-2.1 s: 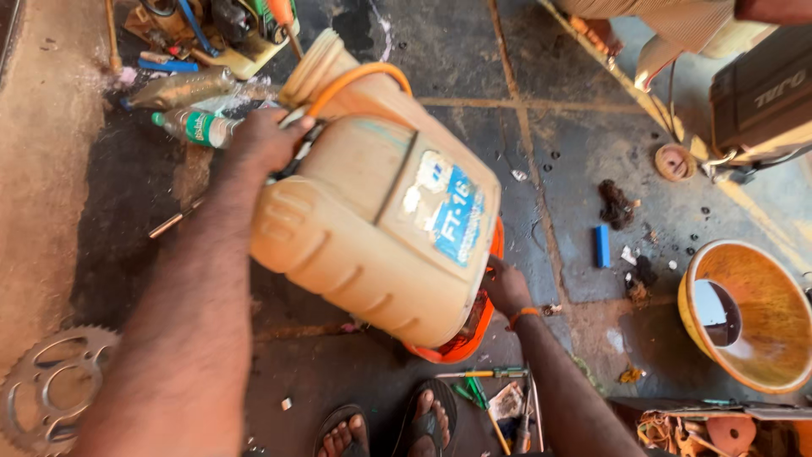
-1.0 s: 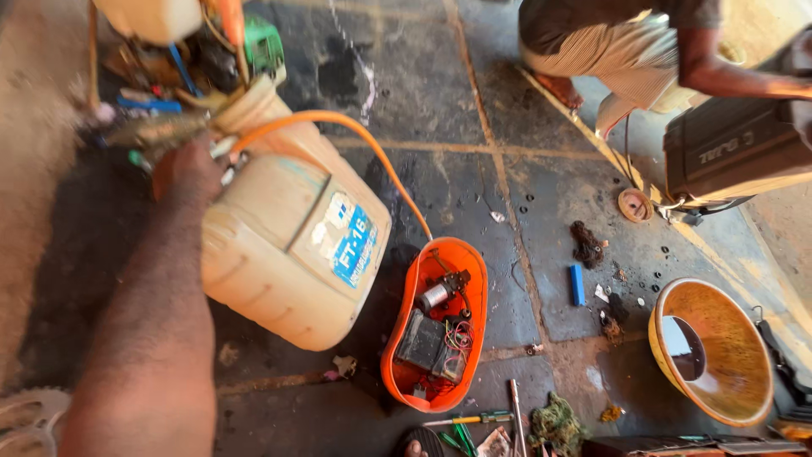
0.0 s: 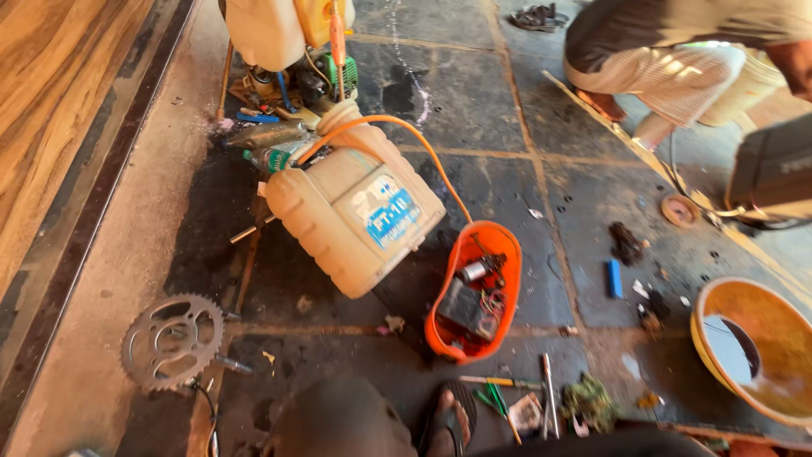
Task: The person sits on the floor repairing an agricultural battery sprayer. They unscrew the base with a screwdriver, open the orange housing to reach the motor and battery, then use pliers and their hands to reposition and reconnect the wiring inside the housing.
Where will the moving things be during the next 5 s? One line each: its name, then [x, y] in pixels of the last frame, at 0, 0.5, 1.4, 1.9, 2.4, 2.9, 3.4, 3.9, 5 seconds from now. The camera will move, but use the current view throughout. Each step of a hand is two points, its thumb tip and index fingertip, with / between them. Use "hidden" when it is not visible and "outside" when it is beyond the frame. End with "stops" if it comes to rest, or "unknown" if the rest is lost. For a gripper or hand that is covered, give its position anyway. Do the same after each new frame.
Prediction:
orange housing with motor and battery: [475, 292] [475, 292] [475, 292] [482, 305] [496, 308] [499, 308] [484, 303] [479, 284] [477, 287]
left hand: [369, 350]/[367, 366] [329, 339]/[352, 356] [418, 352]/[426, 359] [430, 412]/[436, 407] [447, 420]/[450, 415] [454, 406]/[461, 404] [423, 384]/[438, 397] [434, 337]/[426, 337] [435, 340]/[419, 336]
right hand: [672, 372]/[649, 354] outside [486, 349]/[491, 343] [503, 354]/[505, 357] [508, 384]/[509, 377] [515, 390]/[518, 387] [489, 381]/[499, 369] [527, 362]/[531, 348] outside

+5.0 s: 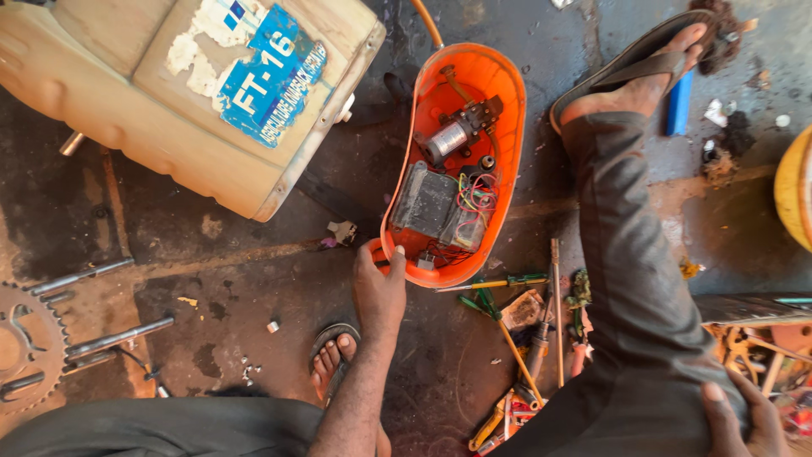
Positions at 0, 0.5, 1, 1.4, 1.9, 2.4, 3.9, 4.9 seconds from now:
left hand: [400, 246]/[380, 239] [456, 232]/[443, 225] [441, 221]/[431, 221] [440, 227]/[431, 226] [440, 261]/[443, 262] [414, 215]/[403, 210] [449, 194]/[426, 177] [441, 269]/[423, 246]
right hand: [709, 391]/[727, 383] [699, 382]/[717, 373] [699, 390]/[716, 370] [700, 388]/[715, 371] [701, 387]/[717, 372] [672, 372]/[708, 364] [495, 174]/[494, 199] outside/[724, 447]

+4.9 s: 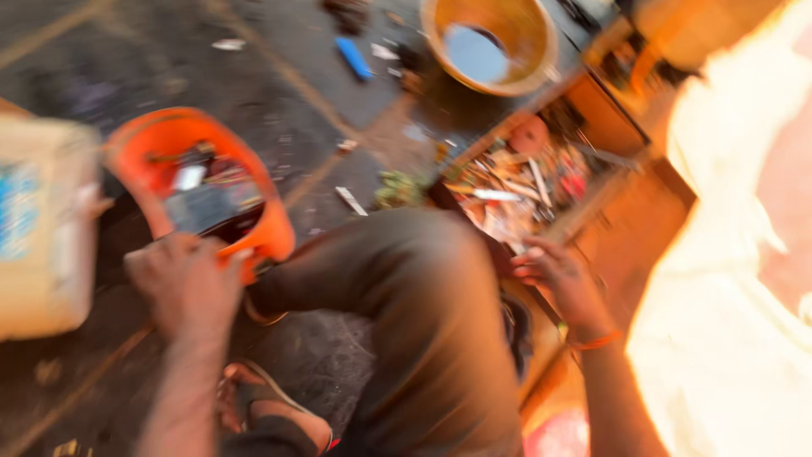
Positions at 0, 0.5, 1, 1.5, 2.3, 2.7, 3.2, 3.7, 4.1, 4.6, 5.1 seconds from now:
orange housing with motor and battery: [200, 190] [188, 193] [210, 186] [224, 176] [201, 186] stops
pink-handled pliers: [421, 250] [421, 250] hidden hidden [314, 287] [313, 281] [315, 279] [319, 274] [303, 286] [308, 281] [311, 275]
left hand: [245, 257]/[218, 250] [221, 259]/[194, 263] [268, 230]/[251, 232] [285, 218]/[273, 220] [270, 227]/[256, 229] [277, 224]/[259, 230] [279, 222]/[265, 226] stops
right hand: [532, 250]/[523, 236] [433, 271]/[446, 254] [353, 274]/[359, 248] [469, 232]/[461, 233] [332, 302]/[305, 280] [328, 298]/[296, 292] [321, 288]/[299, 291] [319, 300]/[308, 294] [314, 299]/[281, 291] [321, 286]/[287, 284] [310, 294]/[300, 298]

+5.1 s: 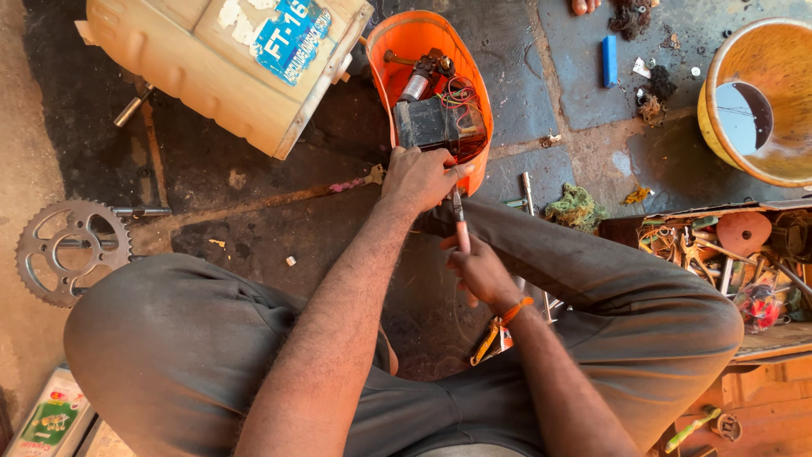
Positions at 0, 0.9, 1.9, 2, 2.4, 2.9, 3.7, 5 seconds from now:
pink-handled pliers: [461, 231] [467, 237] [468, 234] [467, 235] [464, 239] [457, 241] [446, 244] [446, 244]
left hand: [470, 169]/[450, 168] [471, 168]/[450, 168] [470, 169]/[450, 167] [471, 168]/[451, 167] [469, 169]/[450, 165] [439, 183]/[433, 187] [483, 150]/[452, 170] [478, 139]/[448, 176]
right hand: [454, 247]/[440, 244] [480, 240]/[451, 230] [483, 243]/[451, 226] [486, 241]/[453, 224] [456, 256]/[448, 245] [446, 306]/[455, 293] [462, 184]/[448, 190] [457, 182]/[446, 190]

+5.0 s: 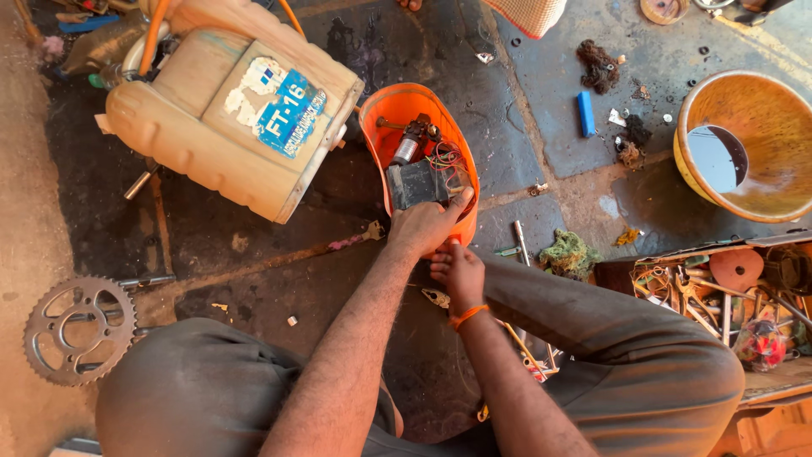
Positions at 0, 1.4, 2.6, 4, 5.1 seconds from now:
pink-handled pliers: [440, 301] [440, 301] [440, 301] [454, 309] [466, 301]
right hand: [452, 235]/[441, 242] [451, 237]/[438, 243] [442, 236]/[436, 241] [451, 313]/[467, 288] [476, 312]/[452, 304]

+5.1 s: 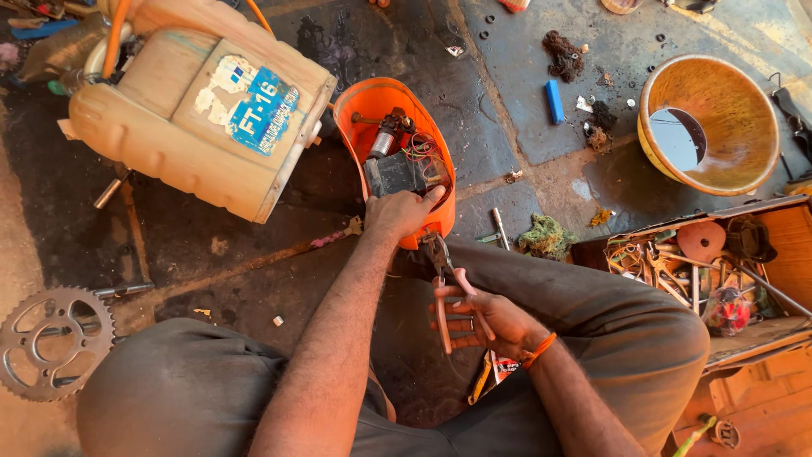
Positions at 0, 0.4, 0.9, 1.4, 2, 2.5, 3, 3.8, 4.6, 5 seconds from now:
pink-handled pliers: [449, 286] [448, 277] [442, 278] [445, 273] [443, 273] [429, 316] [421, 302] stops
right hand: [460, 298]/[437, 292] [455, 289]/[434, 282] [454, 297]/[433, 284] [462, 290]/[431, 273] [457, 277]/[431, 278] [435, 338]/[430, 308] [438, 224]/[419, 234] [427, 218]/[426, 220] [427, 216]/[419, 222] [426, 221]/[430, 224]

